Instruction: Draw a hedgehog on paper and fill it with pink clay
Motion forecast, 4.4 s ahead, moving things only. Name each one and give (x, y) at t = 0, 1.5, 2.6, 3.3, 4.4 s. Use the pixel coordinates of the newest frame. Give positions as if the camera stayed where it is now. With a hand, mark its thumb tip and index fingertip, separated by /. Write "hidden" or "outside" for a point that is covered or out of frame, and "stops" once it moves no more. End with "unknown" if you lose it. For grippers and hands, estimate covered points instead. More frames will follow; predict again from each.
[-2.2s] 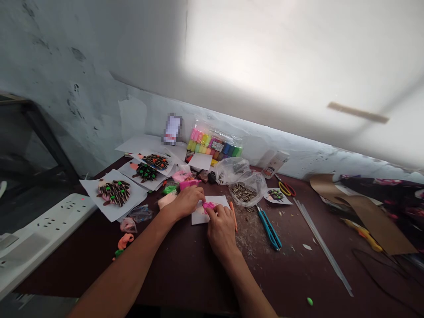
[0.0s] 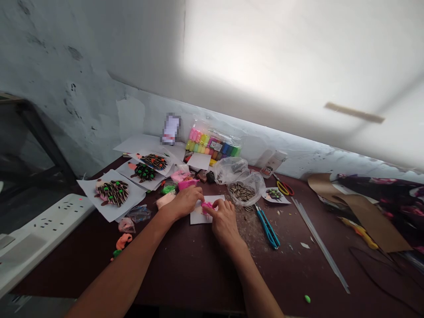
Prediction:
right hand: (212, 211)/(202, 207) (212, 212)/(204, 205) (215, 210)/(208, 206) (217, 212)/(211, 208) (218, 211)/(209, 202)

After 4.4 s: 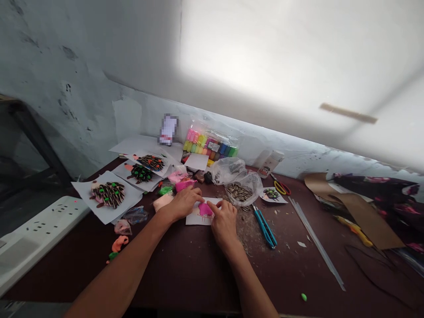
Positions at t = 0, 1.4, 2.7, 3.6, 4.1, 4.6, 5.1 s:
right hand: (216, 211)/(206, 202) (209, 209)/(200, 201) (216, 212)/(208, 207) (214, 219)/(204, 211) (217, 219)/(207, 211) (215, 218)/(204, 209) (218, 218)/(206, 208)

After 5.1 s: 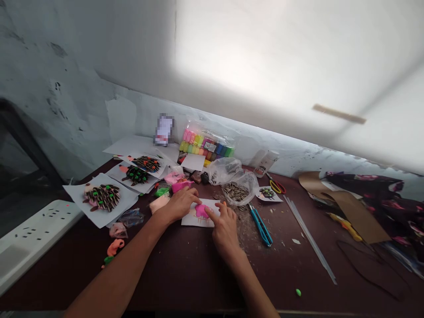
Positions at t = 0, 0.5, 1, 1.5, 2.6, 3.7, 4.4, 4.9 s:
right hand: (215, 218)/(203, 208) (207, 216)/(199, 209) (205, 212)/(197, 207) (206, 213)/(199, 205) (212, 216)/(204, 208) (213, 212)/(203, 206) (210, 212)/(200, 205) (208, 213)/(197, 207)

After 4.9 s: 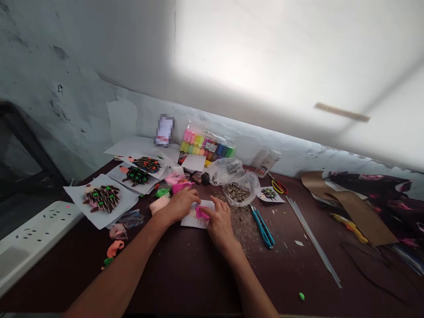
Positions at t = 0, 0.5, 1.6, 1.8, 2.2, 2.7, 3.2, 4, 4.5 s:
white paper with hedgehog drawing: (200, 214) (200, 214) (200, 214) (200, 214) (200, 214) (200, 214) (201, 213) (205, 208) (206, 195)
flattened piece of pink clay: (203, 212) (203, 212) (203, 212) (203, 213) (203, 212) (203, 212) (203, 211) (207, 206) (206, 194)
left hand: (188, 201)/(199, 204) (189, 201)/(199, 204) (188, 201)/(199, 204) (189, 201)/(199, 205) (189, 202)/(199, 204) (188, 202)/(199, 205) (187, 200)/(199, 196) (195, 195)/(197, 197) (193, 184)/(197, 182)
right hand: (209, 214)/(198, 208) (206, 217)/(196, 210) (217, 219)/(205, 210) (216, 219)/(205, 209) (218, 218)/(208, 207) (215, 215)/(206, 207) (221, 215)/(211, 205) (221, 217)/(210, 203) (187, 228)/(178, 220)

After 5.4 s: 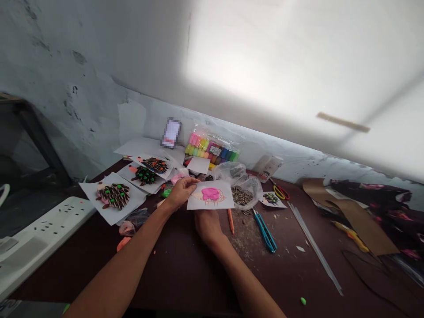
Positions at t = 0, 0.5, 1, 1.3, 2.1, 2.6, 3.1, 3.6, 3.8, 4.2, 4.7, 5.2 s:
white paper with hedgehog drawing: (211, 195) (208, 185) (209, 202) (204, 210) (200, 216) stops
flattened piece of pink clay: (211, 194) (208, 185) (209, 201) (203, 210) stops
left hand: (200, 186)/(201, 185) (196, 183)/(196, 180) (197, 191)/(200, 190) (190, 196)/(196, 198) (191, 199)/(196, 201) (191, 194)/(195, 199) (196, 202)/(200, 203) (199, 221)/(203, 204) stops
right hand: (196, 209)/(187, 200) (205, 203)/(200, 203) (218, 197)/(216, 189) (227, 199)/(222, 196) (216, 213)/(210, 211) (213, 213)/(207, 214) (216, 218)/(205, 209) (212, 218)/(205, 211) (217, 218)/(206, 209) (213, 217)/(204, 207) (215, 221)/(203, 210) (217, 223)/(206, 211)

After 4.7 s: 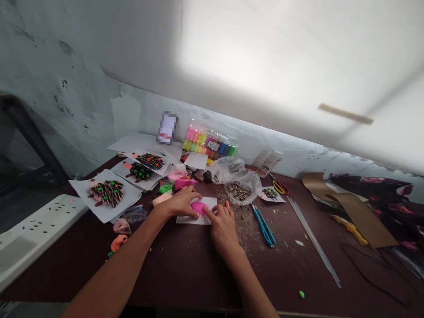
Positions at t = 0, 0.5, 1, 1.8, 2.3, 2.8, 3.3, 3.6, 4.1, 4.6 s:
left hand: (197, 217)/(202, 200) (197, 217)/(202, 200) (197, 217)/(201, 200) (195, 218)/(201, 200) (196, 218)/(201, 201) (196, 218)/(201, 201) (193, 217)/(201, 202) (191, 216)/(200, 202) (190, 215)/(200, 202) (187, 214)/(200, 201)
right hand: (213, 217)/(202, 206) (215, 218)/(204, 207) (213, 220)/(203, 211) (214, 218)/(202, 206) (216, 221)/(202, 209) (213, 223)/(202, 213) (211, 217)/(200, 206) (206, 216)/(196, 209) (208, 218)/(195, 208) (204, 216)/(193, 206)

